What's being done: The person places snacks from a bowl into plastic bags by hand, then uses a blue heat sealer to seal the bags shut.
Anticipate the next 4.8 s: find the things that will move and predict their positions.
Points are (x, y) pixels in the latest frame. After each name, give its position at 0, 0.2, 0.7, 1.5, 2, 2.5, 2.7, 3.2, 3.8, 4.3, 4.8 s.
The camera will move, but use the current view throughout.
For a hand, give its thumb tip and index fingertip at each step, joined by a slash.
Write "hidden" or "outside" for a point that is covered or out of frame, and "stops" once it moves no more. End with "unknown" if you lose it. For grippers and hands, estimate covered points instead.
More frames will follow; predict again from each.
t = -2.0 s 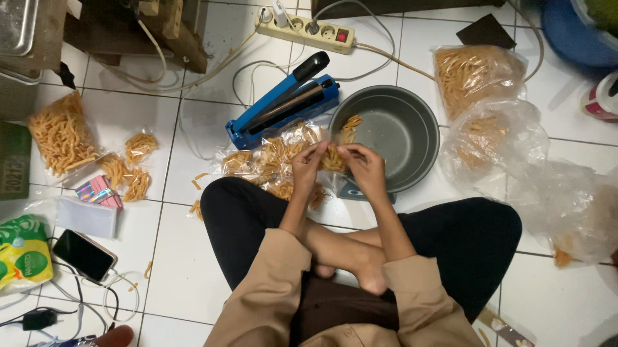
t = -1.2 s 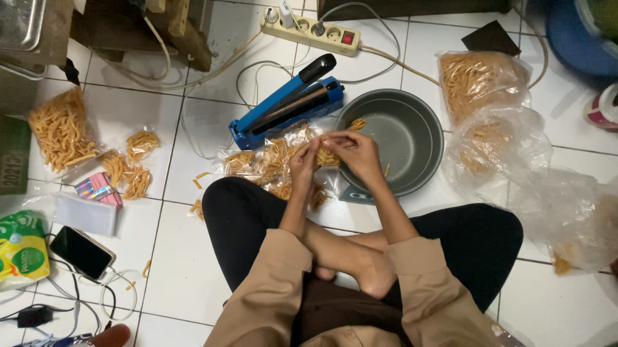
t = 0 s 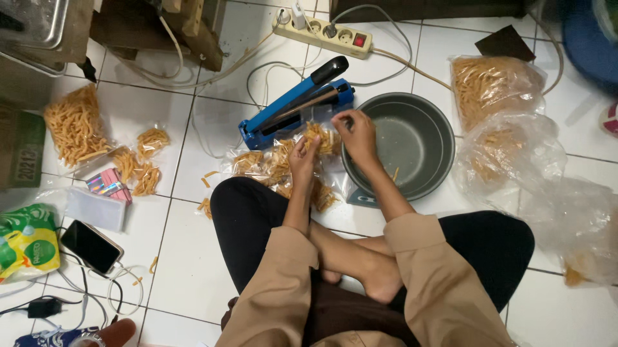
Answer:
small clear bag of snack sticks: (320, 136) (310, 134) (304, 130) (302, 132) (301, 132) (302, 133) (303, 135) (303, 135) (303, 134) (302, 136) (297, 142)
blue heat sealer: (297, 110) (294, 108) (292, 112) (291, 117) (290, 117) (291, 119) (291, 119) (292, 118) (292, 121) (292, 120) (297, 113)
left hand: (315, 138)/(308, 133) (309, 130)/(303, 131) (301, 124)/(294, 131) (300, 128)/(293, 133) (300, 133)/(293, 137) (303, 136)/(296, 135) (305, 139)/(299, 138) (305, 139)/(300, 138) (308, 139)/(301, 137) (306, 143)/(299, 140) (304, 151)/(297, 151)
right hand: (332, 120)/(335, 118) (326, 92)/(324, 82) (321, 81)/(324, 78) (325, 90)/(333, 88) (328, 91)/(333, 88) (329, 93)/(334, 90) (330, 93)/(334, 90) (330, 95)/(334, 91) (331, 96)/(334, 92) (328, 96)/(333, 92) (328, 187)/(319, 184)

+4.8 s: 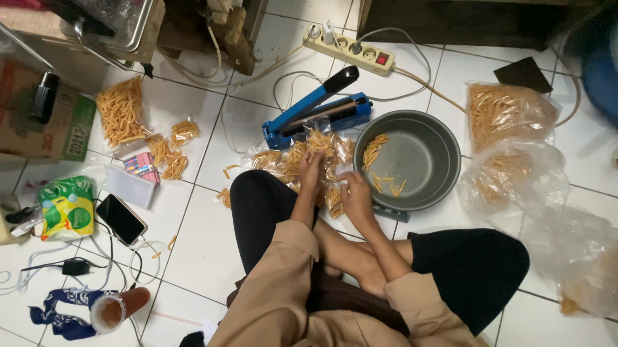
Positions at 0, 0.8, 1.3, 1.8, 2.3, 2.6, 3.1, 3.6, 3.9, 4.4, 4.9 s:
small clear bag of snack sticks: (319, 141) (309, 156) (309, 156) (309, 156) (309, 156) (309, 156) (309, 156) hidden hidden hidden hidden
small clear plastic bag: hidden (346, 167) (344, 178) (370, 188) (384, 206) (383, 213) (370, 206) (365, 203) (362, 203) (355, 211) (349, 198)
left hand: (325, 149)/(318, 149) (310, 167)/(288, 163) (353, 181)/(336, 152) (354, 184)/(349, 174) (382, 220)/(384, 189) (386, 238)/(389, 204) (367, 200)/(361, 192) (364, 198)/(361, 186) (365, 196)/(364, 190) (366, 204)/(367, 202) (345, 187)/(343, 170)
right hand: (345, 184)/(336, 180) (342, 161)/(347, 145) (360, 182)/(359, 177) (393, 196)/(394, 190) (394, 214)/(393, 203) (399, 214)/(395, 209) (384, 212)/(386, 203) (370, 215)/(377, 209) (367, 214)/(373, 205) (360, 212)/(354, 209) (335, 225)/(331, 211)

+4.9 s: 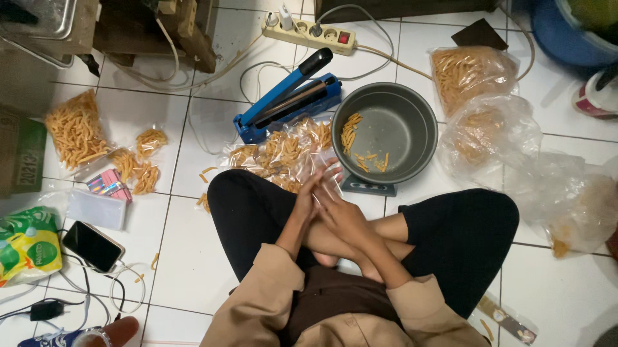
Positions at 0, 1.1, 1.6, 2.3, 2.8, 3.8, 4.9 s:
small clear plastic bag: (326, 179) (321, 175) (317, 169) (313, 166) (307, 165) (333, 137) (363, 135)
handful of orange snack sticks: (350, 131) (350, 131) (350, 131) (350, 131) (349, 130) (379, 124) (382, 126)
left hand: (320, 169)/(317, 153) (305, 157)/(322, 144) (325, 175)/(316, 142) (310, 159)/(297, 148) (302, 156)/(294, 149) (314, 134)/(319, 134) (354, 127)/(343, 126)
right hand: (317, 208)/(311, 195) (322, 200)/(314, 187) (321, 200)/(318, 176) (322, 183)/(319, 167) (351, 152)/(351, 113) (375, 126)/(382, 124) (380, 136)/(381, 128)

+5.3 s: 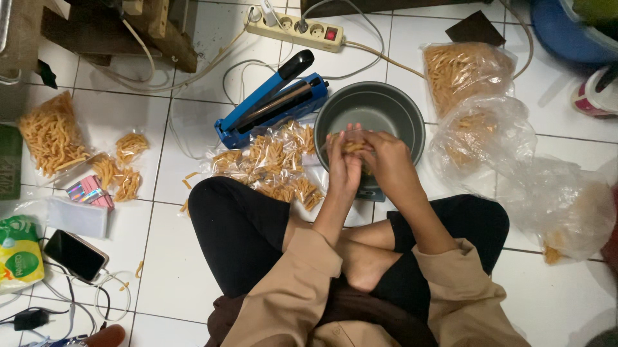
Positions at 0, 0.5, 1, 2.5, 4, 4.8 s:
small clear plastic bag: (350, 146) (334, 146) (301, 151) (350, 147) (342, 148) (323, 141)
handful of orange snack sticks: (358, 163) (358, 163) (339, 153) (379, 135) hidden hidden
left hand: (342, 132)/(330, 131) (327, 137)/(324, 136) (292, 143)/(290, 142) (339, 136)/(350, 134) (334, 135)/(337, 140) (313, 130)/(319, 133)
right hand: (356, 155)/(357, 135) (374, 147)/(376, 136) (343, 167)/(343, 142) (382, 134)/(379, 128) (385, 125)/(384, 120) (343, 167)/(339, 150)

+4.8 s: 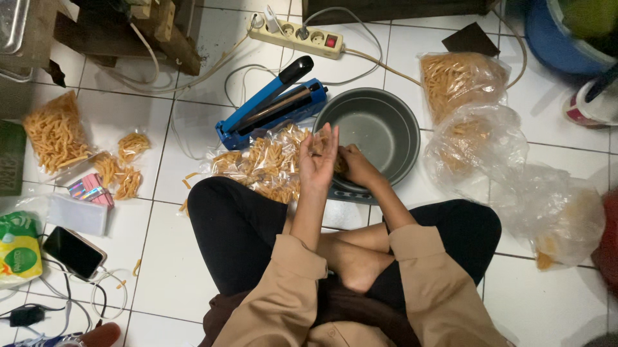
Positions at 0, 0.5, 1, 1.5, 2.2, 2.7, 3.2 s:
small clear plastic bag: (320, 145) (324, 147) (329, 145) (337, 148) (335, 150) (346, 151) (342, 156)
handful of orange snack sticks: (340, 164) (358, 153) (381, 139) (357, 148) hidden hidden hidden
left hand: (310, 134)/(315, 137) (315, 135)/(322, 136) (323, 137)/(328, 137) (331, 137)/(335, 137) (332, 140)/(329, 135) (333, 146)/(341, 135) (347, 159)/(343, 147)
right hand: (339, 170)/(335, 154) (341, 160)/(339, 155) (366, 142)/(370, 136) (347, 151)/(350, 145) (345, 165)/(345, 154) (379, 140)/(375, 139) (366, 146)/(367, 139)

